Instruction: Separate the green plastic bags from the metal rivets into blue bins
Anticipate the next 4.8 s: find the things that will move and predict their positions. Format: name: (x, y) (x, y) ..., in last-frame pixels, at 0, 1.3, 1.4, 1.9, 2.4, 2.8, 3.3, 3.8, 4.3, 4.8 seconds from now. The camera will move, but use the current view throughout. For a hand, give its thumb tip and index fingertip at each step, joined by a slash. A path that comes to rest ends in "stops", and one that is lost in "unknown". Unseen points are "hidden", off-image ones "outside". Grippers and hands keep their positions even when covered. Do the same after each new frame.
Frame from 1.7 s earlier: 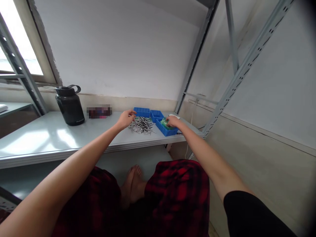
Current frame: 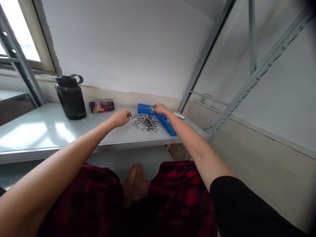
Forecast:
left hand: (129, 118)/(132, 117) (155, 123)/(150, 122) (155, 122)/(150, 122) (155, 120)/(152, 122) (157, 123)/(158, 123) (155, 121)/(153, 121) (155, 119)/(153, 119) (153, 117)/(152, 113) (151, 117)/(152, 116) (154, 117)/(150, 114)

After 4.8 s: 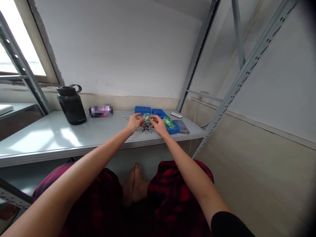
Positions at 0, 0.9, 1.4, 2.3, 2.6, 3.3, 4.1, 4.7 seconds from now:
small green plastic bag: (147, 119) (149, 119) (150, 119) (167, 122) (165, 120) hidden hidden hidden
left hand: (146, 118)/(143, 115) (149, 117)/(151, 120) (144, 121)/(147, 119) (130, 131)/(130, 133) (129, 126)/(128, 128) unknown
right hand: (150, 120)/(149, 118) (149, 120)/(147, 118) (153, 119)/(153, 116) (170, 125)/(169, 125) (162, 117)/(163, 118) (140, 118)/(141, 117) (148, 107)/(146, 107) (151, 115)/(146, 112)

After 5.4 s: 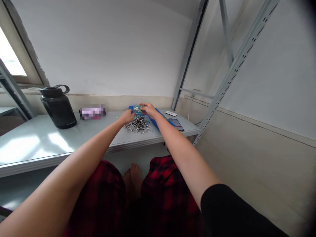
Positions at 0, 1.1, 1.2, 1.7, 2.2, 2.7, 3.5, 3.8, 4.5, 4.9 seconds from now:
small green plastic bag: (137, 109) (138, 118) stops
left hand: (135, 113)/(135, 115) (139, 120)/(137, 115) (140, 121)/(136, 117) (136, 118)/(136, 117) (134, 117)/(135, 114) (135, 119)/(136, 119) (140, 121)/(141, 122) (137, 119)/(138, 116) (136, 118)/(136, 118) (136, 114)/(137, 117)
right hand: (140, 109)/(139, 104) (142, 120)/(141, 118) (141, 120)/(140, 119) (138, 117)/(136, 118) (140, 119)/(140, 118) (140, 119)/(139, 118) (138, 118)/(138, 119) (140, 118)/(138, 118) (143, 119)/(140, 117) (141, 116)/(139, 114)

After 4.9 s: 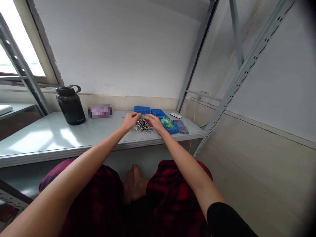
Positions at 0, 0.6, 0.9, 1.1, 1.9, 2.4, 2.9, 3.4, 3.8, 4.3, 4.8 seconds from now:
small green plastic bag: (143, 117) (147, 114) (165, 118) (166, 123) hidden hidden hidden hidden hidden hidden hidden
small green plastic bag: hidden hidden hidden hidden (137, 117) (137, 117) (142, 114) (147, 109) (145, 119) stops
left hand: (141, 114)/(142, 117) (139, 118)/(139, 114) (141, 122)/(142, 118) (139, 124)/(142, 122) (129, 118)/(130, 118) (127, 117)/(127, 117) unknown
right hand: (146, 117)/(143, 115) (151, 115)/(149, 109) (165, 116)/(164, 112) (163, 121)/(161, 119) (140, 119)/(140, 118) (140, 118)/(140, 117) (144, 114)/(144, 112) (149, 112)/(148, 110) (147, 121)/(148, 120) stops

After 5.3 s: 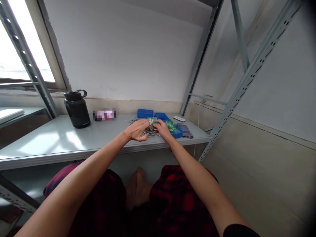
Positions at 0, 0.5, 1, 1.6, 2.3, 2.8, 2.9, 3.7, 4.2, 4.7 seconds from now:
small green plastic bag: (152, 122) (150, 119) (148, 118) (152, 120) (148, 118) (151, 118) (150, 120) (165, 110) (167, 124) (166, 124)
left hand: (148, 134)/(148, 131) (150, 120)/(146, 118) (151, 120)/(151, 123) (148, 122)/(148, 122) (149, 122)/(150, 123) (148, 122)/(150, 118) (148, 122)/(147, 115) (143, 120)/(144, 119) (143, 128)/(145, 129) (142, 125)/(144, 127)
right hand: (153, 124)/(153, 123) (152, 122)/(153, 121) (146, 125)/(145, 122) (149, 122)/(150, 123) (148, 120)/(146, 124) (152, 120)/(151, 124) (152, 121)/(152, 124) (165, 110)/(167, 113) (167, 123)/(167, 122) (166, 123)/(167, 124)

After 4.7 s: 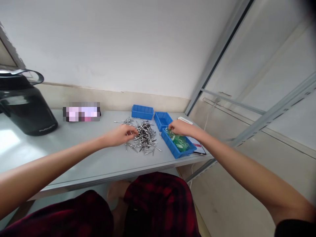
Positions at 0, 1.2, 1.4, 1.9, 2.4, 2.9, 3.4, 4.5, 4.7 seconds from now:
blue plastic bin: (178, 144) (198, 125) (187, 107) (160, 113) (161, 117) (164, 115) stops
blue plastic bin: (163, 120) (167, 123) (170, 126) (176, 136) (177, 136) (175, 137) stops
left hand: (135, 135)/(138, 136) (167, 130)/(166, 131) (170, 134)/(168, 134) (175, 147)/(173, 145) (175, 139)/(171, 133) (139, 114)/(140, 114) (142, 118)/(143, 119) (130, 117)/(133, 117) (132, 118)/(134, 121)
right hand: (170, 131)/(171, 132) (199, 132)/(200, 130) (190, 113)/(192, 110) (162, 115)/(163, 113) (162, 114)/(162, 115) (168, 132)/(164, 121) (165, 128)/(164, 121) (147, 120)/(145, 115) (147, 115)/(146, 115)

